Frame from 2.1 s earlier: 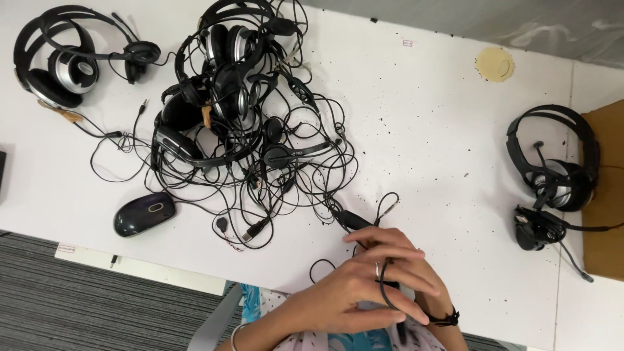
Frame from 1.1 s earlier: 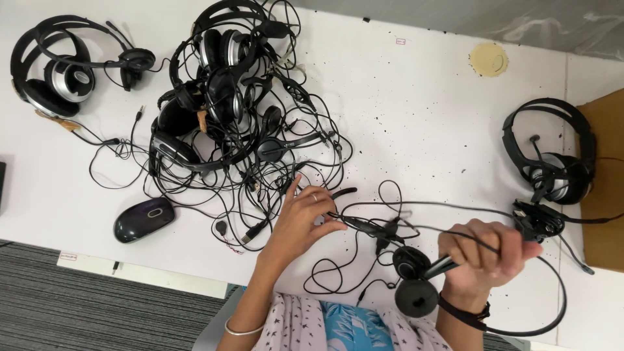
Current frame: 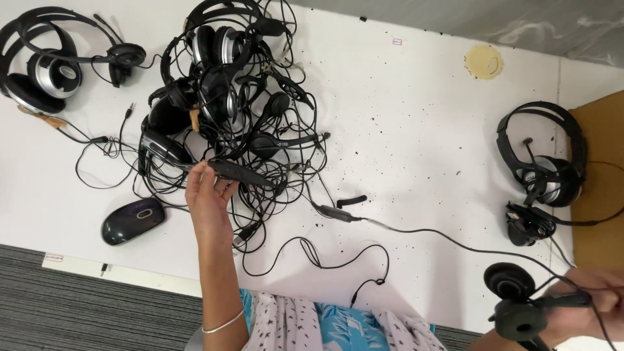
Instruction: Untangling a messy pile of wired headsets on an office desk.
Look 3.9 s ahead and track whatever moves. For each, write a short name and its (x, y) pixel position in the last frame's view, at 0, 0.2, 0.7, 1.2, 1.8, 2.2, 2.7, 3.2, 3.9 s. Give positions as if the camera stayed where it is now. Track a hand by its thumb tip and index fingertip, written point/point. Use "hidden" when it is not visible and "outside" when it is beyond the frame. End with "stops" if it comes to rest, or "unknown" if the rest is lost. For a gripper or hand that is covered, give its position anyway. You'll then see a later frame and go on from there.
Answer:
slim black wired headset: (525, 306) (495, 287) (442, 257) (409, 259) (389, 265) (442, 248) (447, 269) (400, 281) (446, 269)
left hand: (205, 167)/(214, 167) (221, 176)/(218, 165) (291, 193)/(288, 180) (323, 196)/(322, 193) (354, 229)/(346, 217) (328, 216)/(324, 210) (337, 227)/(331, 221) (379, 243)/(371, 230) (344, 201)/(336, 196)
right hand: outside/(608, 307) (622, 279)/(591, 295) (462, 201)/(442, 211) (404, 204)/(394, 206) (368, 232)/(367, 220) (472, 209)/(471, 207) (443, 210)/(439, 208) (374, 265)/(379, 247) (577, 291)/(548, 279)

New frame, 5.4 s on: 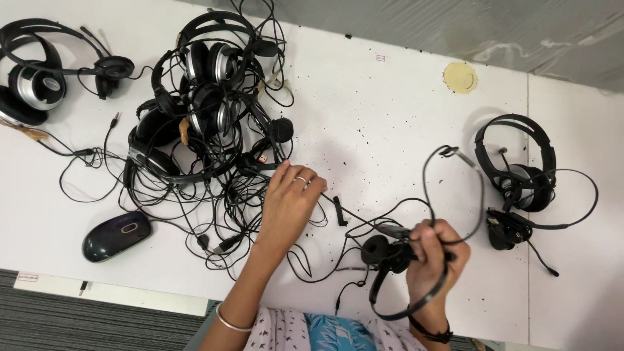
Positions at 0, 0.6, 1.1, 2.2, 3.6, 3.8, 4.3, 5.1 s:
slim black wired headset: (392, 261) (440, 270) (460, 289) (387, 224) (381, 231) (382, 234) (372, 247) (277, 187)
left hand: (319, 191)/(321, 188) (324, 194)/(341, 190) (316, 201)/(325, 207) (329, 194)/(334, 177) (267, 207)/(264, 211) (296, 219)/(264, 175) (370, 290)/(363, 220) (249, 200)/(290, 175)
right hand: (427, 225)/(417, 238) (560, 272)/(524, 287) (621, 315)/(572, 322) (420, 198)/(409, 210) (468, 175)/(414, 195) (468, 175)/(418, 200) (440, 190)/(397, 215) (325, 242)/(311, 226)

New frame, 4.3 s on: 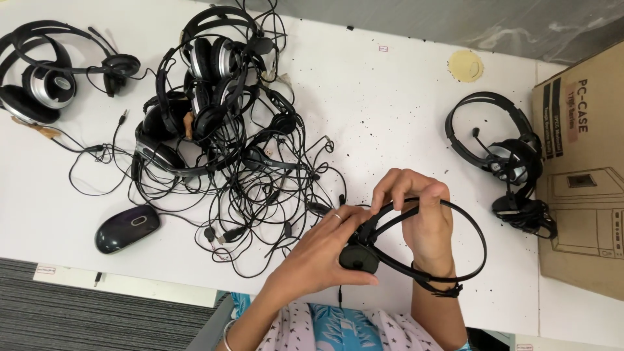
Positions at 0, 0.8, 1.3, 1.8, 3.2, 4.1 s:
slim black wired headset: (375, 244) (279, 183) (248, 168) (325, 188) (337, 216) (339, 217)
left hand: (374, 287)/(367, 216) (250, 195)/(293, 170) (259, 175)/(243, 164) (343, 202)/(335, 187) (330, 213)/(338, 206) (333, 214)/(336, 213)
right hand: (443, 185)/(400, 211) (327, 238)/(315, 222) (348, 256)/(339, 243) (345, 251)/(342, 241) (401, 183)/(406, 183) (377, 191)/(383, 188)

